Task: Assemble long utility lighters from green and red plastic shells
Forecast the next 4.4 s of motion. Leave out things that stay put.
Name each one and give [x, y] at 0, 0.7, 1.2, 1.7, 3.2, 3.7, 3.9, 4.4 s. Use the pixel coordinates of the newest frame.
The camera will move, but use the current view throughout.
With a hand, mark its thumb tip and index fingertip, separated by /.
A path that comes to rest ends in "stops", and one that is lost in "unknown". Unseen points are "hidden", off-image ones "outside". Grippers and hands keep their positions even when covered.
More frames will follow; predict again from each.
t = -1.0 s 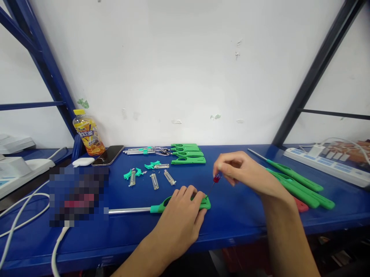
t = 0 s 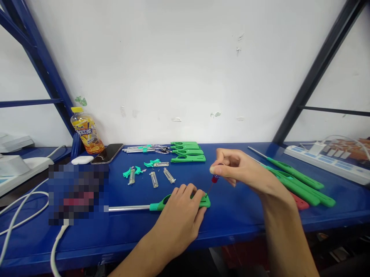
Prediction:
green utility lighter: [162, 205] [163, 203] [162, 203] [161, 208] [219, 166] [205, 174] [203, 173] [201, 176]
small screwdriver: [214, 179] [209, 180] [207, 180] [204, 178] [206, 180] stops
left hand: [202, 206]/[205, 200] [202, 206]/[205, 200] [203, 206]/[205, 201] [202, 210]/[206, 200] [202, 204]/[203, 174] [202, 205]/[200, 178] [200, 205]/[201, 183] [201, 204]/[201, 182]
right hand: [206, 171]/[221, 173] [203, 165]/[207, 177] [201, 164]/[210, 174] [211, 184]/[212, 185] [211, 144]/[208, 151] [191, 157]/[205, 172] [189, 157]/[205, 173] [189, 158]/[200, 172]

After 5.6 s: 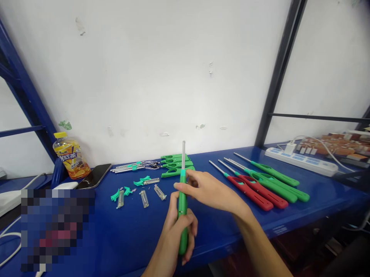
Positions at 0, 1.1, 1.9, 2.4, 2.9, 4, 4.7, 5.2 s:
green utility lighter: [183, 198] [226, 191] [230, 184] [238, 184] stops
green handle shell half: [173, 173] [173, 173] [173, 173] [175, 174] [174, 174] [179, 169] [180, 218] [179, 207]
green handle shell half: hidden hidden hidden [181, 171] [179, 171] [182, 167] [183, 209] [210, 181]
metal nozzle tube with teal collar and wires: hidden hidden hidden hidden hidden hidden [130, 157] [133, 173]
left hand: [196, 209]/[189, 192] [205, 215]/[214, 233] [207, 222]/[218, 240] [197, 220]/[203, 229] [198, 227]/[206, 234] unknown
right hand: [176, 183]/[188, 190] [216, 185]/[217, 179] [219, 170]/[218, 170] [187, 173]/[185, 168] [185, 176]/[183, 169] [189, 175]/[190, 169] [198, 213]/[195, 205] [206, 205]/[203, 198]

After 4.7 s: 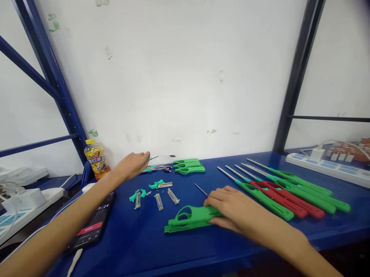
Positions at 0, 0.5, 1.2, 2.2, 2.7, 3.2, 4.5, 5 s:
green handle shell half: [194, 222] [192, 213] stops
green handle shell half: [197, 213] [224, 187] [226, 190] [201, 223] [205, 238] stops
metal nozzle tube with teal collar and wires: [146, 160] [149, 176] [158, 214] [149, 210] [168, 239] [172, 237] [179, 237] [179, 237]
right hand: [212, 219]/[208, 210] [220, 211]/[217, 204] [225, 195]/[223, 190] [215, 219]/[203, 220] [215, 229]/[206, 235] [216, 230]/[206, 235] [212, 249]/[218, 248] [213, 242]/[217, 249]

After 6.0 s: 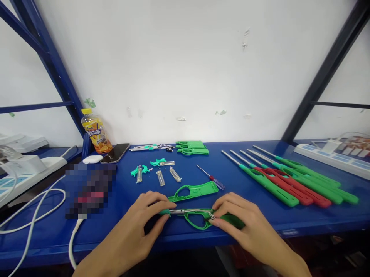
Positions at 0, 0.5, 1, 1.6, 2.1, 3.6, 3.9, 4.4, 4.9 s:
metal nozzle tube with teal collar and wires: [173, 212] [173, 213] [173, 211] [173, 211] [174, 212] [140, 212] stops
teal plastic trigger: [155, 163] [155, 163] hidden hidden [155, 163] [198, 216] [196, 215] [198, 218] [204, 216]
left hand: [166, 214]/[178, 207] [149, 159]/[153, 158] [176, 165]/[177, 158] [160, 158]/[168, 162] [167, 160]/[167, 155] [188, 216]/[199, 219] [183, 210]/[194, 210] [178, 217]/[191, 220] [183, 211]/[199, 214]

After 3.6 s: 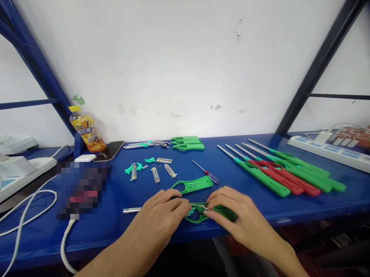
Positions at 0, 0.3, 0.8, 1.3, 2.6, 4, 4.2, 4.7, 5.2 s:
metal nozzle tube with teal collar and wires: [133, 210] [134, 209] [133, 209] [135, 208] [157, 207] [158, 206] [158, 206] [158, 206] [166, 208]
teal plastic trigger: [191, 211] [190, 211] [192, 213] [198, 211] [200, 215] [198, 213] [199, 213] [200, 214] [196, 211]
left hand: [182, 211]/[193, 214] [177, 206]/[188, 205] [173, 213]/[185, 215] [178, 207]/[193, 209] [180, 216]/[197, 207] [187, 217]/[196, 208] [185, 217]/[196, 209] [179, 221]/[197, 209] [165, 175]/[171, 173]
right hand: [207, 211]/[209, 215] [208, 212]/[207, 215] [208, 210]/[208, 214] [209, 208]/[209, 213] [210, 214]/[211, 220] [210, 210]/[209, 218] [211, 212]/[207, 219] [211, 214]/[206, 217] [202, 194]/[199, 193]

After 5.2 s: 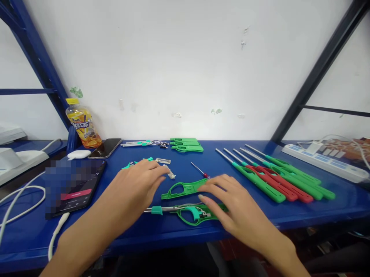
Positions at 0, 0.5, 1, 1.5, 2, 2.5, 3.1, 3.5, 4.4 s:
clear gas reservoir: hidden hidden hidden hidden [129, 169] [132, 167] [137, 171] [179, 185] [187, 174]
left hand: [165, 175]/[171, 174] [148, 174]/[156, 174] [138, 171]/[147, 170] [130, 177]/[137, 168] [130, 182]/[135, 179] [133, 182]/[136, 182] [134, 177]/[139, 181] [170, 191]/[172, 185] [131, 176]/[146, 167]
right hand: [202, 196]/[198, 194] [187, 194]/[182, 185] [193, 192]/[188, 187] [191, 193]/[187, 187] [191, 194]/[187, 187] [191, 193]/[187, 186] [184, 182]/[187, 180] [176, 191]/[174, 185] [182, 178]/[185, 174]

